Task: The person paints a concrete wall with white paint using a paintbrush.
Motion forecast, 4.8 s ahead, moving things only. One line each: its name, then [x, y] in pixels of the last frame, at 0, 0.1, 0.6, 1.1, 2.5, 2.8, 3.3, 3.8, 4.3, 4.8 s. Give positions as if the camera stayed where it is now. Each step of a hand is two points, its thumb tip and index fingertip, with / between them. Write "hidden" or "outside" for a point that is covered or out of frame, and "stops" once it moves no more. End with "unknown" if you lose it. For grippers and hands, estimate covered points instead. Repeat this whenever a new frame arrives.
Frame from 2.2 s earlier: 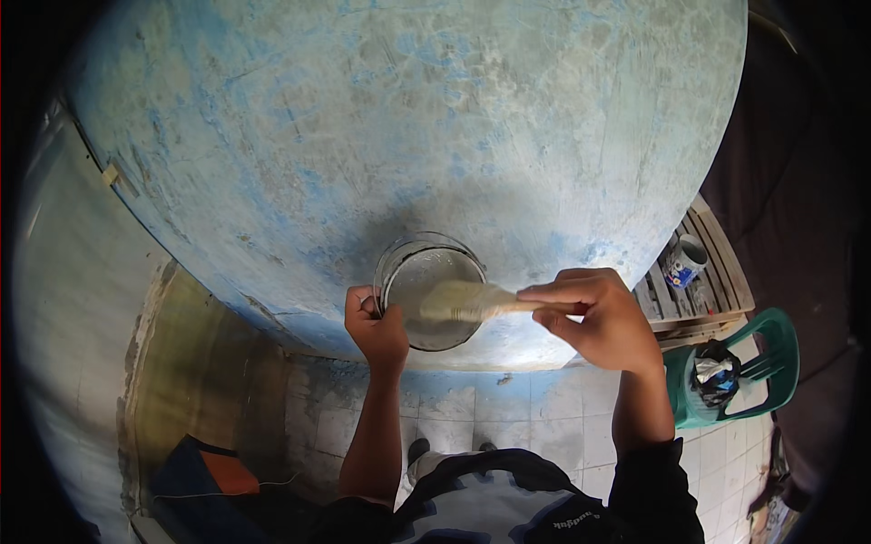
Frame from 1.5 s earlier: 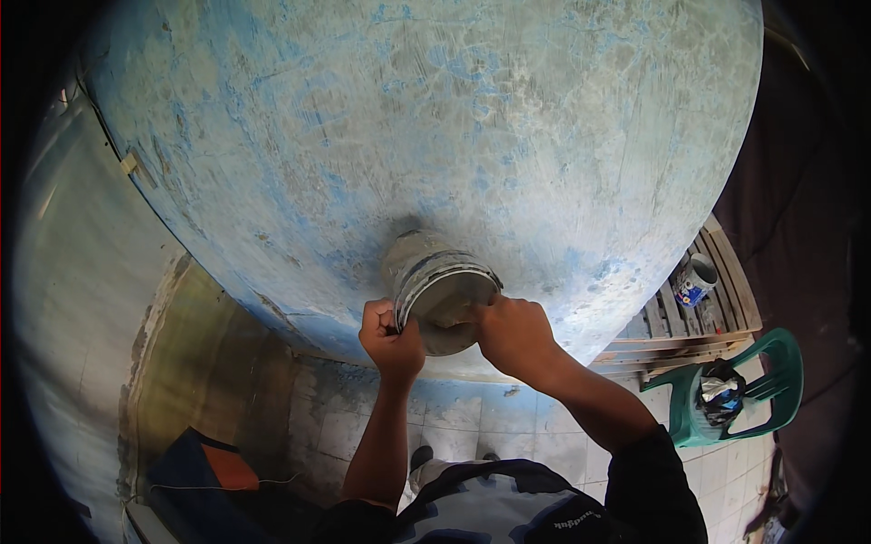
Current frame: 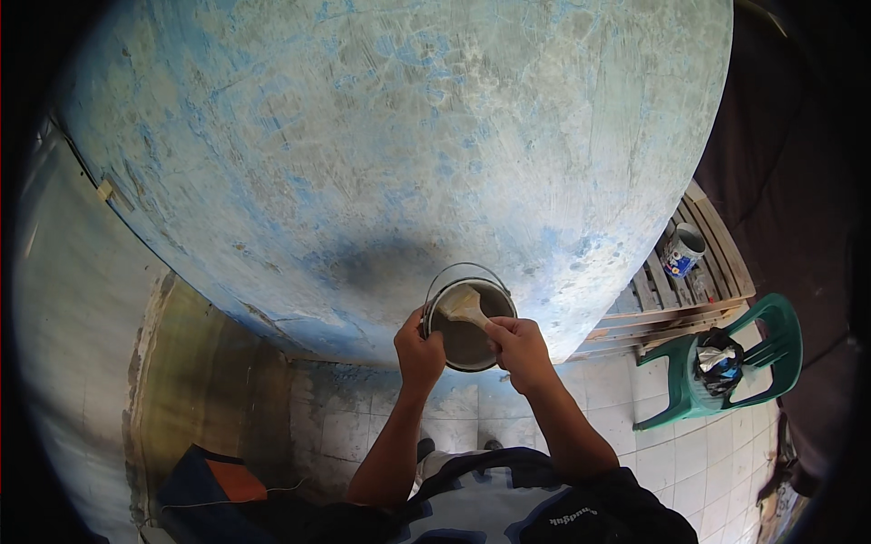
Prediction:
small paint bucket with wire handle: [470, 324] [469, 324] [467, 317] [488, 340] [506, 345] [520, 340] [522, 343] [494, 337] [493, 335] [488, 333]
wide paintbrush with wooden handle: [471, 311] [470, 312] [491, 329] [530, 340] [567, 313] [586, 278] [590, 269] [553, 260] [559, 306] [546, 265]
left hand: [433, 332]/[434, 305] [432, 332]/[435, 306] [428, 321]/[426, 299] [453, 336]/[454, 315] [478, 340]/[478, 322] [492, 333]/[493, 316] [495, 334]/[497, 316] [463, 332]/[462, 312] [457, 331]/[457, 309] [455, 329]/[454, 308]
right hand: [487, 323]/[478, 326] [486, 323]/[478, 326] [514, 347]/[508, 349] [542, 366]/[529, 360] [571, 324]/[568, 335] [590, 289]/[584, 303] [593, 284]/[586, 296] [555, 275]/[551, 291] [558, 311]/[556, 324] [549, 280]/[547, 294]

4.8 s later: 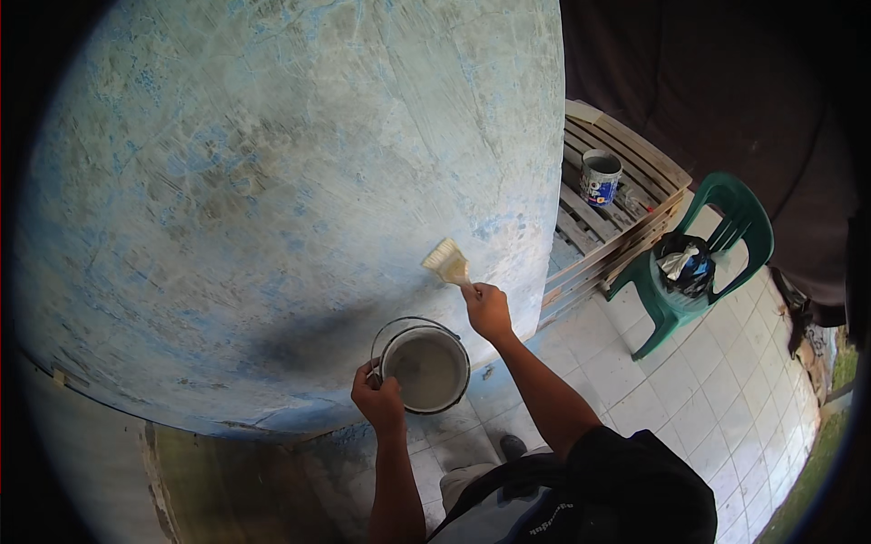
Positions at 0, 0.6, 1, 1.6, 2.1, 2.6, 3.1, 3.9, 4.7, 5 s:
small paint bucket with wire handle: [425, 369] [425, 367] [431, 363] [463, 350] [480, 350] [478, 358] [488, 355] [495, 329] [503, 313] [519, 294]
wide paintbrush with wooden handle: [455, 272] [436, 260] [493, 288] [512, 284] [481, 222] [492, 227] [490, 234] [509, 199] [534, 220] [565, 230]
left hand: [390, 380]/[381, 360] [392, 375]/[385, 356] [398, 367]/[394, 348] [431, 363]/[421, 344] [447, 368]/[432, 348] [446, 377]/[432, 358] [458, 373]/[443, 354] [462, 345]/[449, 323] [466, 327]/[452, 304] [480, 305]/[467, 283]
right hand: [464, 286]/[470, 299] [450, 278]/[457, 292] [493, 296]/[496, 310] [514, 290]/[516, 305] [495, 237]/[499, 249] [506, 245]/[509, 257] [508, 252]/[512, 263] [525, 216]/[527, 233] [547, 240]/[546, 227] [582, 247]/[583, 238]

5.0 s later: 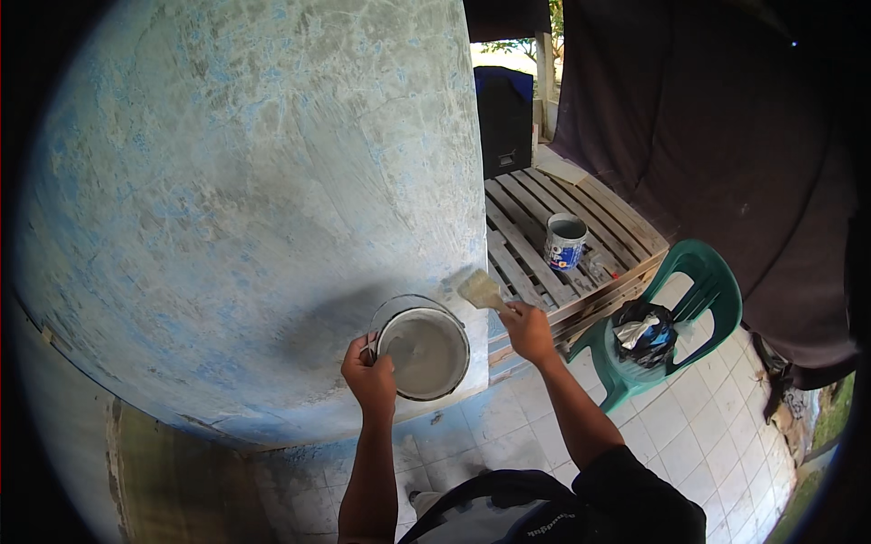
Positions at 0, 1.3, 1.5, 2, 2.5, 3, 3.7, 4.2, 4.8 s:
small paint bucket with wire handle: [422, 352] [435, 315] [437, 316] [428, 320] [438, 326] [431, 331] [417, 312] [422, 319] [434, 314]
wide paintbrush with wooden handle: [489, 296] [447, 329] [444, 331] [459, 308] [468, 316] [473, 326] [468, 203] [471, 158] [480, 166]
left hand: [384, 357]/[377, 335] [401, 317]/[394, 292] [402, 323]/[395, 293] [387, 325]/[379, 299] [396, 332]/[390, 306] [390, 339]/[381, 314] [378, 324]/[368, 297] [383, 332]/[373, 305] [396, 325]/[389, 296]
right hand: [502, 315]/[508, 306] [480, 324]/[482, 327] [477, 330]/[478, 328] [500, 311]/[493, 306] [504, 324]/[501, 320] [508, 338]/[503, 334] [482, 219]/[477, 228] [492, 196]/[485, 168] [498, 206]/[492, 180]

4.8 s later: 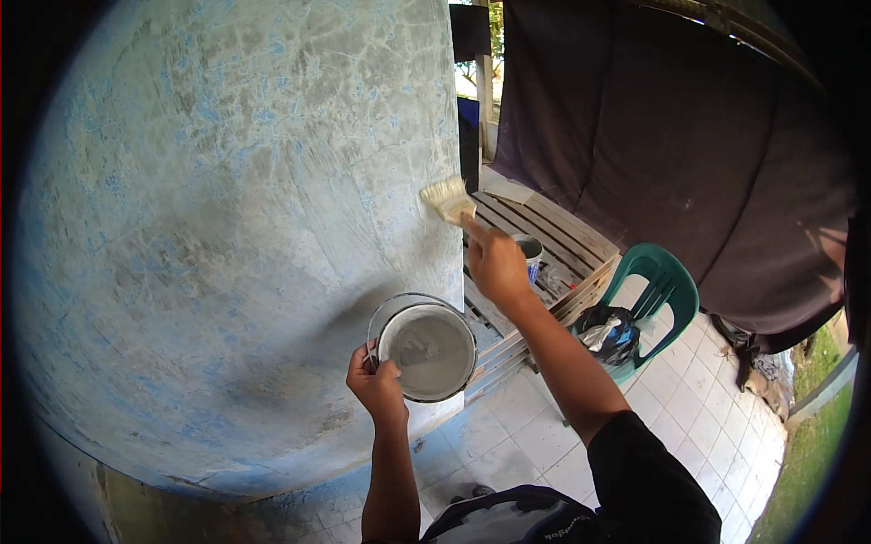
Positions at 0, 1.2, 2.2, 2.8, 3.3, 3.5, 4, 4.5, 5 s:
small paint bucket with wire handle: [426, 351] [441, 339] [433, 352] [429, 359] [427, 362] [423, 362] [424, 366] [419, 371] [428, 366]
wide paintbrush with wooden handle: [456, 208] [460, 217] [467, 251] [463, 284] [456, 285] [445, 252] [457, 289] [466, 309] [462, 301]
left hand: [392, 366]/[379, 340] [407, 357]/[390, 330] [401, 371]/[382, 346] [397, 378]/[380, 354] [394, 382]/[375, 356] [392, 382]/[374, 358] [392, 385]/[373, 361] [388, 390]/[369, 368] [397, 382]/[378, 359]
right hand: [475, 244]/[467, 221] [481, 249]/[472, 226] [486, 267]/[477, 250] [478, 301]/[468, 283] [472, 301]/[463, 283] [467, 284]/[459, 263] [474, 308]/[467, 300] [477, 322]/[471, 309] [475, 316]/[467, 302]

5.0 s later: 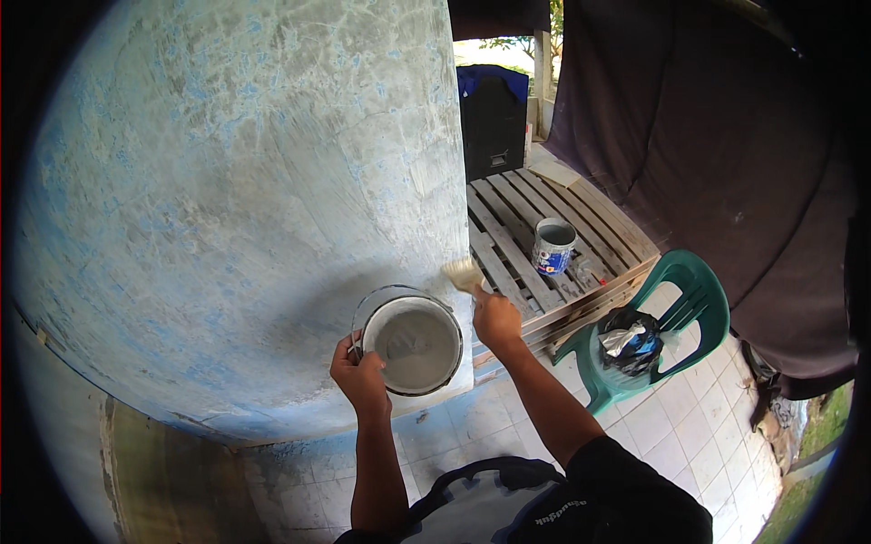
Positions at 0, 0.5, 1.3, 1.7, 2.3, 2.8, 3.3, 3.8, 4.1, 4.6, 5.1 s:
small paint bucket with wire handle: [411, 344] [407, 345] [394, 345] [400, 334] [418, 330] [411, 335] [407, 328] [388, 340] [375, 330] [395, 317] [394, 310]
wide paintbrush with wooden handle: [468, 280] [464, 271] [445, 245] [415, 129] [428, 149] [444, 204] [439, 108] [433, 148] [447, 122] [461, 115] [460, 115]
left hand: [375, 356]/[362, 329] [372, 355]/[360, 330] [354, 352]/[345, 328] [362, 346]/[350, 321] [379, 343]/[368, 316] [372, 344]/[363, 319] [362, 325]/[363, 291] [340, 338]/[342, 301] [327, 331]/[328, 291] [344, 314]/[347, 274] [345, 306]/[351, 266]
right hand: [479, 298]/[474, 282] [477, 298]/[472, 281] [470, 267]/[460, 243] [480, 174]/[459, 137] [467, 169]/[469, 172] [476, 227]/[473, 211] [481, 150]/[470, 119] [469, 162]/[471, 166] [478, 156]/[478, 142] [492, 152]/[494, 148] [495, 153]/[495, 141]

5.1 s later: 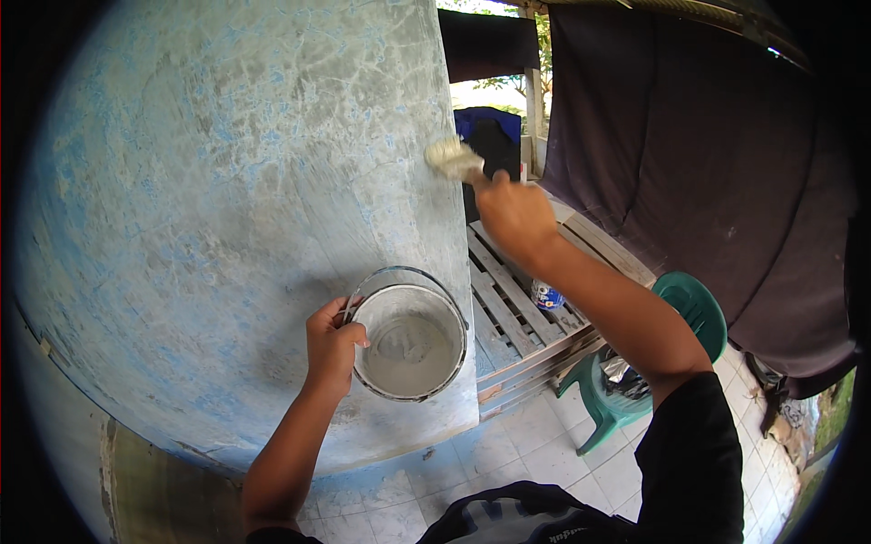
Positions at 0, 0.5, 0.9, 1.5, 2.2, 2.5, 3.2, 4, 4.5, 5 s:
small paint bucket with wire handle: [407, 341] [389, 348] [383, 354] [372, 370] [364, 371] [360, 373] [352, 373] [353, 381] [372, 382] [392, 363]
wide paintbrush with wooden handle: [463, 165] [456, 142] [444, 278] [410, 215] [382, 131] [414, 300] [413, 286] [409, 251] [423, 205] [433, 226]
left hand: [362, 337]/[366, 301] [347, 345]/[349, 310] [342, 351]/[344, 317] [330, 367]/[331, 333] [321, 368]/[327, 333] [319, 369]/[325, 335] [311, 370]/[318, 335] [312, 376]/[317, 341] [331, 374]/[337, 342] [347, 354]/[352, 318]
right hand: [494, 198]/[494, 187] [482, 176]/[485, 179] [464, 291]/[463, 283] [437, 250]/[437, 233] [417, 171]/[415, 151] [433, 310]/[434, 310] [433, 309]/[433, 299] [433, 289]/[430, 262] [458, 217]/[461, 220] [453, 247]/[454, 239]

